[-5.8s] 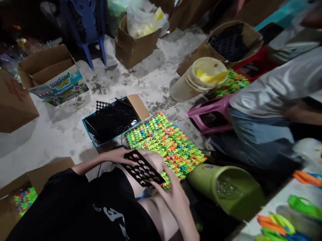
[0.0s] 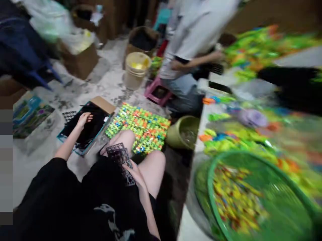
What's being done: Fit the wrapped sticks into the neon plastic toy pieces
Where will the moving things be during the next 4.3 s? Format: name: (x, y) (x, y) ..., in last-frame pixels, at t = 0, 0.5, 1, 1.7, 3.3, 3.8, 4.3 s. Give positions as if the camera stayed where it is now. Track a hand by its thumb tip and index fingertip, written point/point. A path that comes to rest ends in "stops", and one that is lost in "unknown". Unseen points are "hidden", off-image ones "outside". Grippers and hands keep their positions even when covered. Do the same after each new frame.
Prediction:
black perforated plastic trays: (121, 164) (116, 158) (119, 155) (118, 156) (140, 133) (140, 141) (140, 148)
black perforated plastic trays: hidden hidden hidden hidden (121, 102) (130, 133) (135, 128)
left hand: (90, 114)/(91, 114) (74, 133)/(74, 132) (88, 119)/(89, 119) (91, 131)/(91, 128) (107, 117)/(106, 115) (118, 139)/(127, 141) (119, 135)/(125, 133)
right hand: (122, 164)/(122, 162) (118, 158)/(119, 156) (120, 157)/(121, 159) (120, 156)/(121, 158) (144, 132)/(148, 129) unknown

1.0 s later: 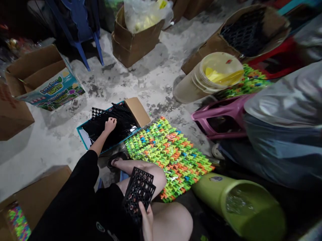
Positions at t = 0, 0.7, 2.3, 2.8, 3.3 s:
black perforated plastic trays: (138, 193) (137, 198) (198, 218) (190, 225) (182, 232)
black perforated plastic trays: hidden hidden (212, 185) outside outside
left hand: (115, 121)/(116, 120) (113, 136)/(115, 132) (165, 193)/(162, 181) outside outside
right hand: (140, 203)/(139, 199) (140, 202)/(140, 201) (215, 237)/(213, 214) unknown

